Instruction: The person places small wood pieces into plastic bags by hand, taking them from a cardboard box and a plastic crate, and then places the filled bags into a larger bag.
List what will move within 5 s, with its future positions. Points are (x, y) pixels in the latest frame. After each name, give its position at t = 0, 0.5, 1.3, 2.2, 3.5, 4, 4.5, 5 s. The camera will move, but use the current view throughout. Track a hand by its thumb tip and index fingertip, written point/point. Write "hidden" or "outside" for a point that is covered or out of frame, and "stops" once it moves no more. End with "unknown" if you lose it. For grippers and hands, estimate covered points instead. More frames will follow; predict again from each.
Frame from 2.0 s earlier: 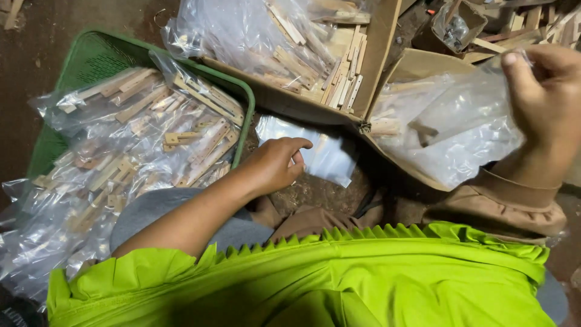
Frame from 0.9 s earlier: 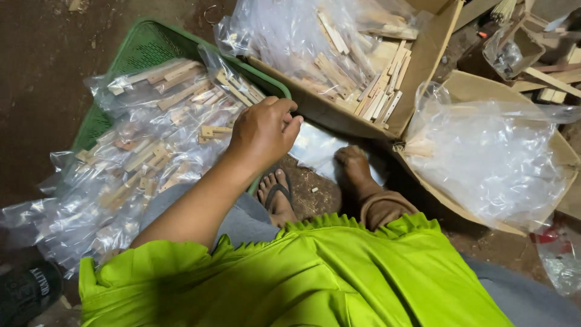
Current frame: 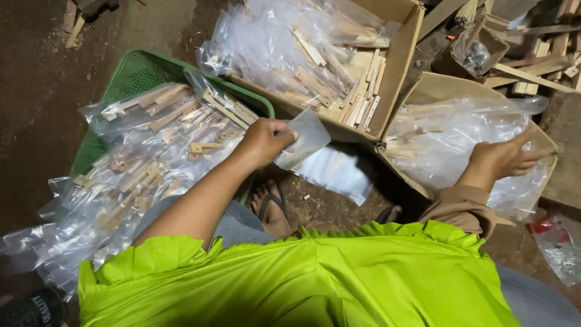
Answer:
clear plastic bag: (304, 140) (308, 167) (321, 159) (298, 149) (302, 139) (301, 150) (311, 145) (314, 147)
bunch of small wood strips: hidden hidden hidden hidden (362, 123) (349, 138) (332, 136) hidden
left hand: (298, 133)/(296, 141) (316, 157)/(303, 150) (316, 158)/(316, 151) (287, 136)/(291, 146) (293, 132)/(292, 130) (301, 124)/(306, 127) (305, 126)/(312, 125) (308, 146)/(311, 126)
right hand: (496, 151)/(533, 127) (327, 153)/(328, 139) (331, 148)/(332, 148) (305, 152)/(313, 156) (371, 122)/(367, 118) (356, 147)/(356, 134) (324, 150)/(314, 137) (320, 183)/(321, 166)

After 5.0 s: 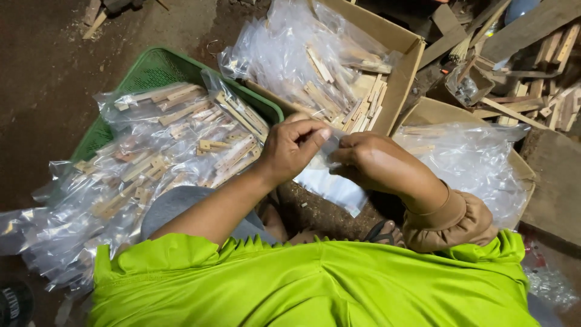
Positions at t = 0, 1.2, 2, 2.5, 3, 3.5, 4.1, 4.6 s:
clear plastic bag: (325, 147) (469, 168) stops
clear plastic bag: hidden hidden (303, 179) (308, 178) (318, 190) (316, 145) (299, 137) (304, 122)
left hand: (327, 138)/(330, 122) (309, 151)/(304, 158) (318, 158)/(291, 174) (319, 153)/(332, 149) (308, 178)/(317, 178) (332, 169)/(327, 167) (303, 147)/(308, 136) (298, 130)/(309, 129)

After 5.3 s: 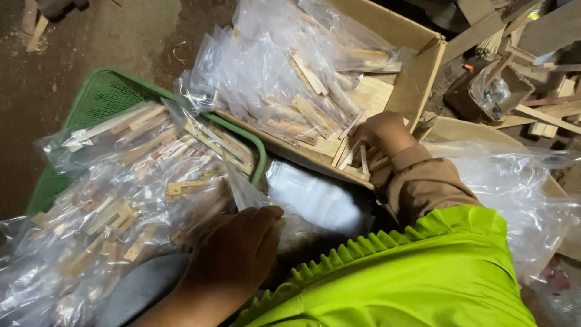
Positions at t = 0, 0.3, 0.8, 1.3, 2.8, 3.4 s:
clear plastic bag: (268, 207) (272, 209) (292, 220) (290, 222) (411, 257) (391, 222)
bunch of small wood strips: hidden (367, 145) (374, 133) (321, 223) (335, 261) (331, 253)
left hand: (275, 228)/(280, 213) (277, 225)/(284, 212) (285, 200)/(290, 195) (285, 194)/(292, 201) (314, 252)/(318, 262) (312, 244)/(319, 253)
right hand: (375, 140)/(373, 136) (375, 134)/(377, 133) (378, 143)/(374, 124) (334, 235)/(331, 217) outside outside

